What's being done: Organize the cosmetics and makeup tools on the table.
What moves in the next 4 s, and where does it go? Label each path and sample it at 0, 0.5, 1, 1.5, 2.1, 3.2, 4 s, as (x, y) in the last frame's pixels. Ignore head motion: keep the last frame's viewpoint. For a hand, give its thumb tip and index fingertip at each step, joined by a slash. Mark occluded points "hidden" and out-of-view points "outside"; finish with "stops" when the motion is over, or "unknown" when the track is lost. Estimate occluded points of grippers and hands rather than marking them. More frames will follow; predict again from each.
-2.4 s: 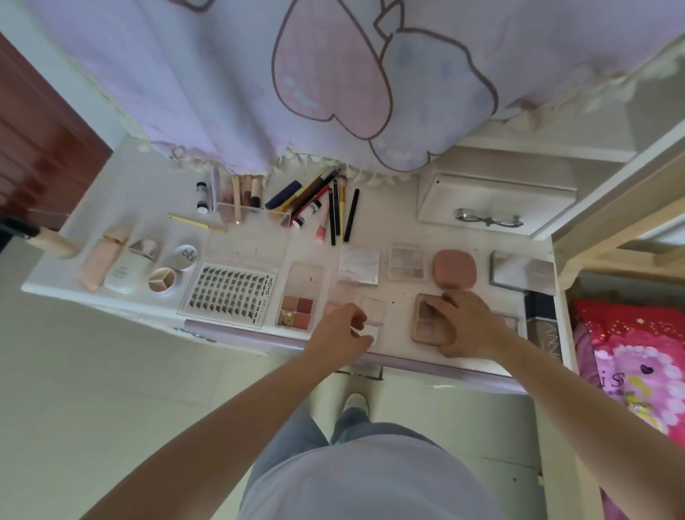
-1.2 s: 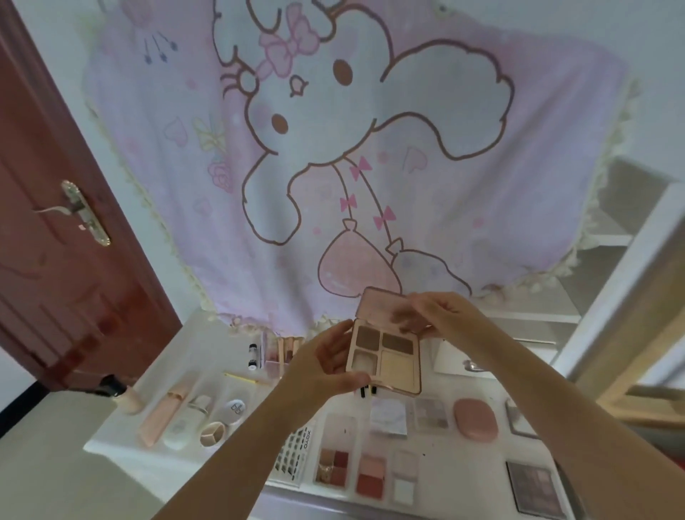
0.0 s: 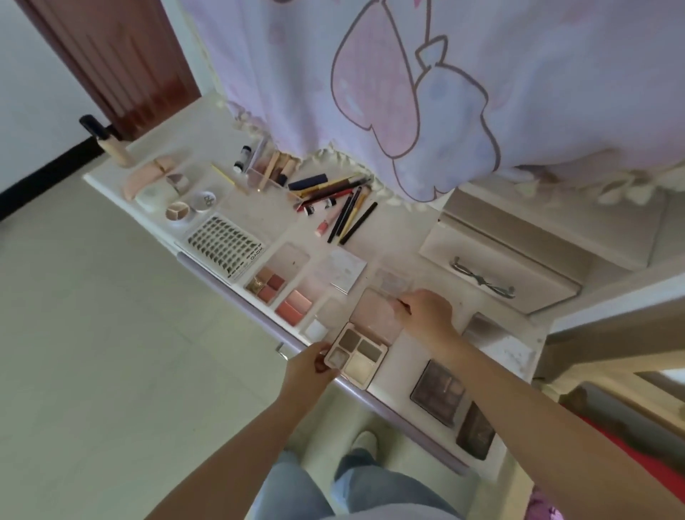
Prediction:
dark nine-pan eyeshadow palette: (438, 391) (438, 391) (438, 391) (433, 390) (495, 194) (591, 79) (409, 398)
left hand: (335, 373)/(332, 350) (338, 359)/(327, 340) (339, 351)/(328, 333) (370, 348)/(379, 331) (458, 180)/(463, 170) (469, 130)/(549, 43) (381, 394)/(383, 384)
right hand: (392, 294)/(398, 311) (392, 293)/(411, 318) (412, 310)/(415, 313) (426, 411)/(434, 360) (501, 249)/(509, 193) (656, 28)/(644, 16) (457, 344)/(452, 355)

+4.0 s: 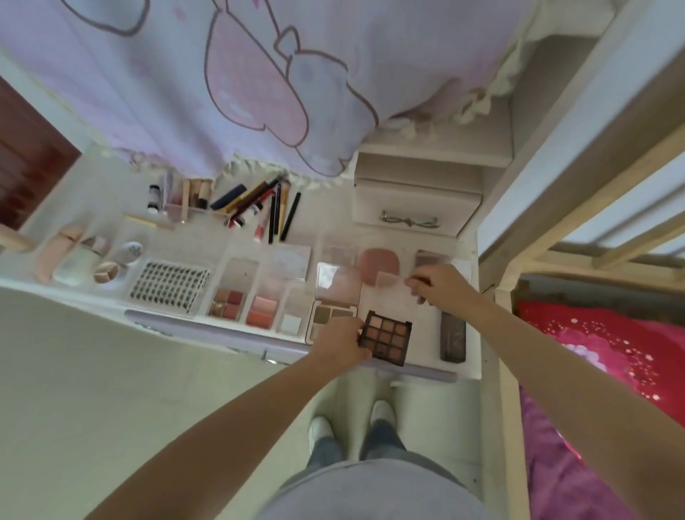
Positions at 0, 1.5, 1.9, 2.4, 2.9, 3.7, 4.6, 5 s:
brown foundation bottle with square black cap: (453, 335) (458, 326) (451, 302) (415, 245) (383, 243) (395, 272) (441, 293) (448, 313)
left hand: (364, 347)/(363, 340) (362, 332)/(360, 333) (418, 333)/(411, 302) (373, 253)/(375, 232) (351, 252)/(354, 241) (359, 283)/(361, 273) (409, 310)/(413, 297) (418, 330)/(418, 318)
right hand: (407, 279)/(408, 290) (441, 312)/(465, 297) (448, 287)/(455, 276) (416, 259)/(421, 246) (395, 254)/(408, 248) (414, 282)/(420, 250) (458, 304)/(466, 239) (450, 337)/(475, 284)

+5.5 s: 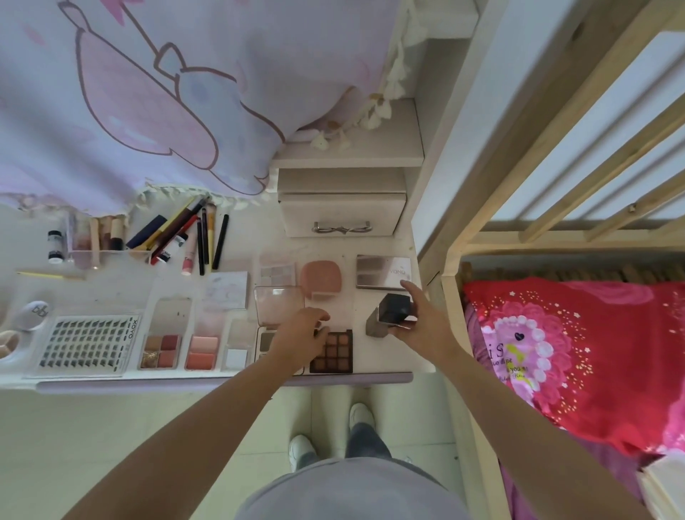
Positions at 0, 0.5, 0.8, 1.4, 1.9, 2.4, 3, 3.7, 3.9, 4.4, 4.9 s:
rectangular silver powder compact: (383, 272) (383, 272) (379, 271) (376, 219) (345, 140) (346, 169) (396, 205) (383, 268) (379, 277) (372, 282) (372, 282)
left hand: (324, 323)/(326, 312) (307, 304)/(310, 294) (315, 292)/(319, 279) (365, 250)/(354, 190) (331, 186)/(321, 111) (310, 206)/(315, 126) (361, 246)/(366, 191) (310, 268)/(318, 253) (303, 277)/(306, 266) (298, 276)/(297, 266) (272, 285)/(267, 271)
right hand: (385, 329)/(395, 282) (389, 326)/(380, 279) (383, 295)/(377, 256) (387, 245)/(379, 207) (360, 169)/(339, 133) (368, 132)/(349, 123) (450, 153)/(427, 175) (410, 242)/(408, 255) (406, 253)/(404, 266) (352, 252)/(352, 251) (325, 289)/(297, 271)

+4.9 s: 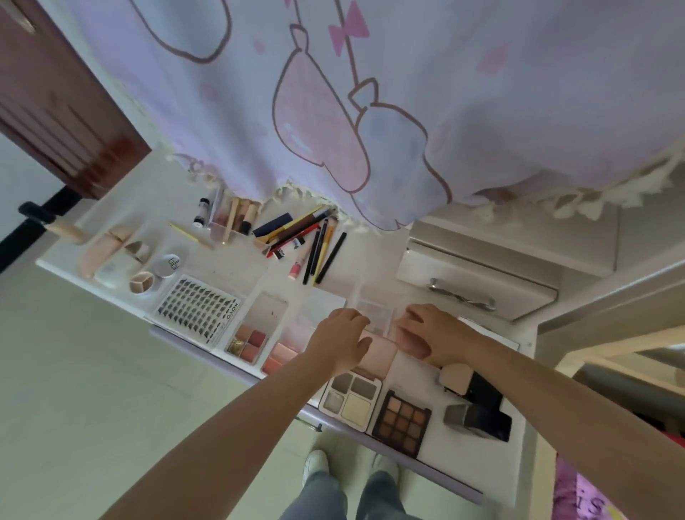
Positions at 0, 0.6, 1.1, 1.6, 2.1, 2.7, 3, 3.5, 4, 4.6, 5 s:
rounded pink compact: (411, 337) (414, 285) (391, 231) (377, 211) (388, 182) (380, 192) (382, 212) (386, 238) (408, 299) (426, 327) (421, 333)
left hand: (369, 332)/(368, 313) (382, 282)/(390, 258) (370, 247)/(393, 208) (351, 187)/(359, 175) (354, 163)/(378, 153) (349, 195)/(360, 142) (350, 218)/(359, 162) (354, 251)/(377, 207) (374, 320)/(399, 289) (401, 322)/(412, 318) (372, 295)/(383, 286)
right hand: (417, 353)/(394, 319) (400, 305)/(409, 268) (374, 260)/(384, 215) (376, 258)/(394, 178) (377, 221)/(409, 160) (366, 218)/(392, 158) (375, 233)/(396, 183) (396, 218)/(383, 200) (435, 275)/(429, 279) (454, 307)/(453, 304) (447, 312)/(453, 303)

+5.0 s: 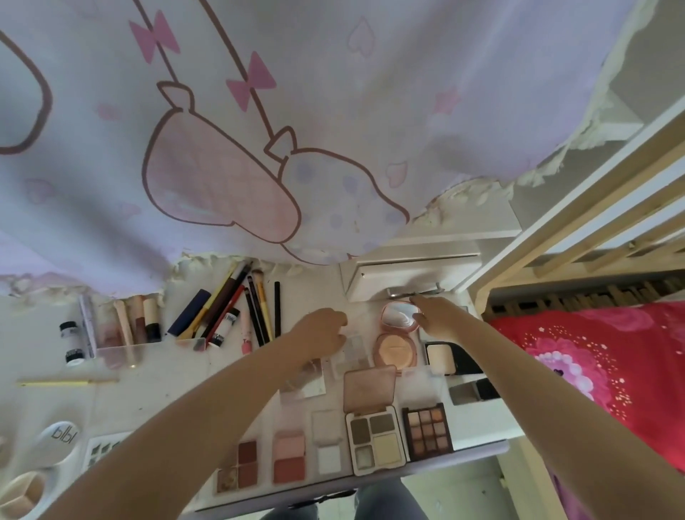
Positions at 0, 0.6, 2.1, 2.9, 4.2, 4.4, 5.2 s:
small clear pastel eyeshadow palette: (350, 355) (345, 351) (326, 314) (334, 339) (347, 347) stops
square silver concealer compact: (305, 381) (305, 381) (305, 381) (305, 381) (305, 381) (305, 381) (303, 349)
left hand: (343, 331)/(345, 316) (284, 363)/(285, 362) (299, 342)/(322, 283) (321, 360)/(318, 315) (320, 360)/(319, 354) (298, 367)/(298, 359) (253, 371)/(250, 345)
right hand: (413, 312)/(409, 300) (363, 347)/(334, 332) (360, 267)/(337, 261) (361, 277)/(343, 269) (379, 309)/(369, 298) (392, 346)/(385, 324) (317, 362)/(310, 333)

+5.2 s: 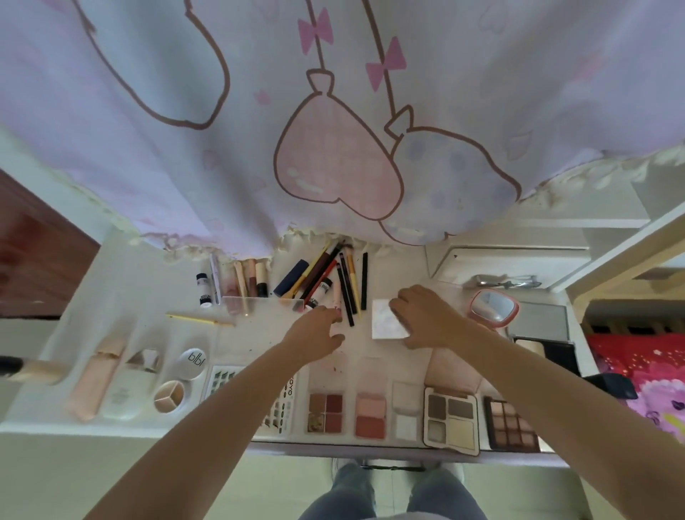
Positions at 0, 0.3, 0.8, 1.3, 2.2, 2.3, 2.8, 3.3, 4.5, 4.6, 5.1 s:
square silver concealer compact: (392, 318) (387, 272) (399, 233) (412, 254) (403, 283) (398, 291) (386, 310) (388, 322) (404, 301) stops
left hand: (344, 333)/(341, 310) (381, 297)/(385, 252) (386, 230)/(385, 216) (397, 230)/(397, 243) (368, 319)/(392, 275) (363, 328)/(386, 285) (371, 339)/(373, 318) (370, 336)/(368, 331) (160, 345)/(156, 331) (138, 336)/(137, 321) (86, 310)/(95, 295)
right hand: (401, 335)/(395, 308) (395, 295)/(389, 268) (392, 247)/(379, 237) (414, 249)/(442, 262) (435, 234)/(430, 248) (429, 244)/(428, 258) (395, 265)/(403, 275) (397, 275)/(403, 288) (229, 288)/(237, 297) (205, 286)/(214, 290) (177, 283)/(180, 289)

